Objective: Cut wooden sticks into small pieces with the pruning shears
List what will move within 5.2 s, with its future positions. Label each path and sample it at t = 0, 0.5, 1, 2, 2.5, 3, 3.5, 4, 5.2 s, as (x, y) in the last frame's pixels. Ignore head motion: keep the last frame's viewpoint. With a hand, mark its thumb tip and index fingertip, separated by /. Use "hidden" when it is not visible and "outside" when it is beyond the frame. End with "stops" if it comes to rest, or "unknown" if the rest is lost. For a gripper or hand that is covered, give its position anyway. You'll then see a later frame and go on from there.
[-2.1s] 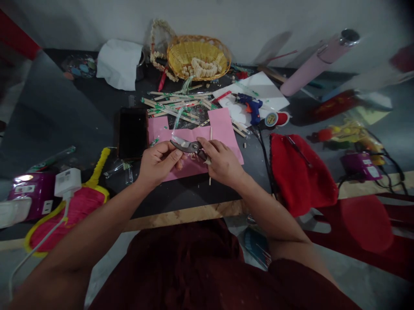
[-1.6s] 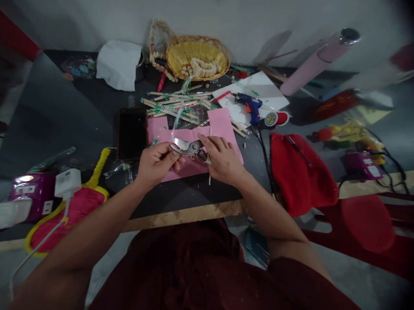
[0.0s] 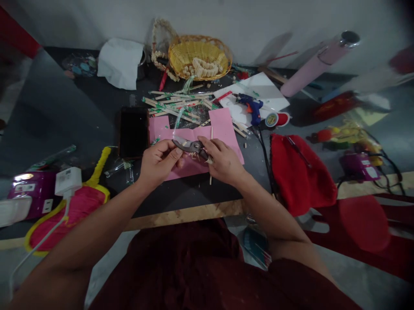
pruning shears: (196, 147) (196, 149) (196, 149) (197, 151) (199, 152) (199, 148) (197, 148) (196, 148) (247, 127)
short wooden stick piece: (181, 151) (180, 153) (181, 152) (181, 155) (183, 161) (183, 157) (183, 156) (182, 156) (189, 150)
left hand: (183, 150)/(184, 155) (184, 150)/(183, 157) (184, 150)/(182, 157) (185, 154)/(182, 163) (188, 162)/(185, 165) (188, 156)/(185, 157) (189, 155)/(184, 156) (187, 154)/(183, 157) (190, 151)/(189, 157)
right hand: (211, 160)/(199, 138) (210, 159)/(200, 135) (209, 160)/(199, 139) (211, 159)/(199, 139) (214, 161)/(199, 136) (212, 155)/(206, 151) (210, 158)/(203, 150) (208, 158)/(202, 152) (238, 130)/(242, 130)

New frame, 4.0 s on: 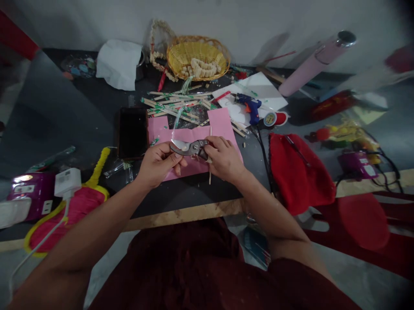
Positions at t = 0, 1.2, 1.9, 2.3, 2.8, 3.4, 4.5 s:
pruning shears: (195, 148) (245, 127) stops
short wooden stick piece: (181, 156) (187, 150) (195, 164) (195, 169) (195, 173) (195, 173) (190, 154)
left hand: (186, 154)/(182, 158) (189, 151)/(188, 157) (196, 167)/(191, 177) (197, 175)/(191, 184) (198, 179)/(193, 186) (199, 177)/(192, 188) (191, 157)/(187, 159)
right hand: (207, 158)/(201, 152) (237, 130)/(241, 129) (196, 164)/(197, 171) (196, 168)/(199, 179) (196, 173)/(197, 184) (199, 174)/(202, 185) (241, 131)/(243, 134)

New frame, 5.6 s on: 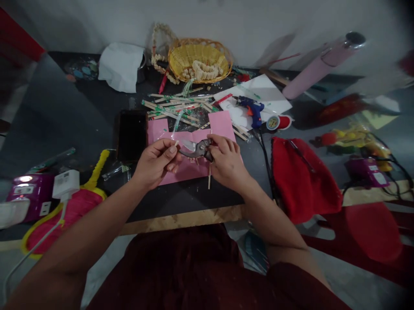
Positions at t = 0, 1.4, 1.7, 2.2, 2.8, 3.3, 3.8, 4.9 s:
pruning shears: (201, 149) (195, 153) (195, 153) (196, 153) (215, 133) (226, 133) hidden hidden
short wooden stick piece: (177, 146) (179, 158) (179, 158) (180, 158) (182, 151) (180, 150) hidden hidden
left hand: (181, 149)/(178, 149) (183, 157)/(182, 158) (182, 157)/(182, 160) (184, 158)/(184, 162) (182, 153)/(182, 155) (183, 152)/(181, 152) (184, 157)/(185, 147) (184, 157)/(187, 152)
right hand: (211, 159)/(205, 149) (203, 164)/(199, 145) (206, 162)/(199, 144) (206, 162)/(199, 140) (213, 149)/(219, 128) (224, 137)/(230, 124) (196, 101)/(190, 91) (188, 88)/(184, 90)

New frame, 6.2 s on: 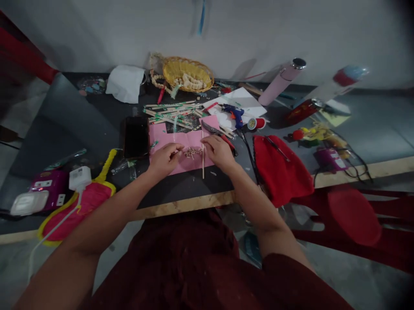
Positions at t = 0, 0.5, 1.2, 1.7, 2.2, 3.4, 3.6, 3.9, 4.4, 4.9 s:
long wooden stick: (203, 158) (203, 158) (203, 158) (206, 147) (203, 171) hidden hidden hidden (184, 155) (180, 156)
left hand: (180, 153)/(185, 149) (194, 162)/(195, 155) (180, 152)/(182, 144) (179, 167)/(182, 159) (195, 161)/(204, 153) (178, 152)/(185, 142) (180, 151)/(184, 146) (182, 153)/(186, 149) (189, 155)/(190, 155) (188, 157)/(189, 158)
right hand: (207, 143)/(199, 142) (213, 142)/(205, 139) (203, 150)/(207, 152) (207, 152)/(207, 154) (199, 165)/(199, 167) (195, 155)/(192, 155) (197, 157)/(190, 157) (196, 155)/(194, 156) (192, 154)/(192, 155) (190, 157)/(190, 157)

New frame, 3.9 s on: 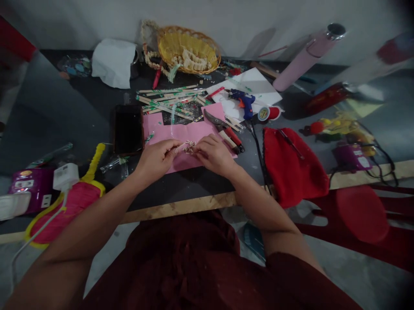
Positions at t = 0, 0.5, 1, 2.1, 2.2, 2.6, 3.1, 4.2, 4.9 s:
long wooden stick: hidden (181, 154) (177, 154) (153, 162) (153, 162) (154, 162) (154, 163) (151, 161) (149, 163)
left hand: (180, 150)/(184, 145) (187, 154)/(189, 152) (186, 156)/(187, 156) (183, 156)/(182, 154) (183, 155)/(182, 154) (183, 155)/(183, 154) (183, 156)/(182, 154) (180, 152)/(180, 152) (181, 153)/(181, 151)
right hand: (196, 152)/(194, 153) (191, 152)/(191, 154) (189, 155)/(188, 155) (189, 156)/(188, 158) (189, 157)/(188, 157) (189, 155)/(187, 157) (189, 154)/(187, 157) (203, 142)/(200, 144) (231, 136)/(231, 136)

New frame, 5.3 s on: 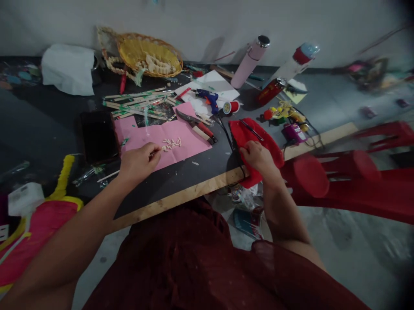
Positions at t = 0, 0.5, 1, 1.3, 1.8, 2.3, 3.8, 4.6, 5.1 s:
pruning shears: (193, 122) (193, 122) (193, 122) (193, 122) (196, 123) (203, 91) (163, 136) (167, 135) (171, 131)
long wooden stick: (129, 166) (127, 167) (128, 166) (129, 165) (130, 165) (130, 163) (131, 146) (137, 147) (141, 144)
red cloth: (256, 147) (253, 148) (240, 157) (244, 150) stops
left hand: (160, 152)/(159, 150) (160, 151)/(159, 150) (160, 151)/(159, 149) (159, 152)/(158, 151) (159, 153)/(159, 151) (159, 150)/(157, 148) (149, 137)/(152, 139) (153, 141)/(152, 141) (145, 141)/(149, 143)
right hand: (242, 149)/(244, 149) (235, 146)/(236, 149) (208, 146)/(210, 150) (192, 114)/(191, 117) (193, 130)/(198, 129) (198, 111)/(199, 111) (179, 153)/(166, 143) (176, 148)/(167, 129) (175, 144)/(171, 127)

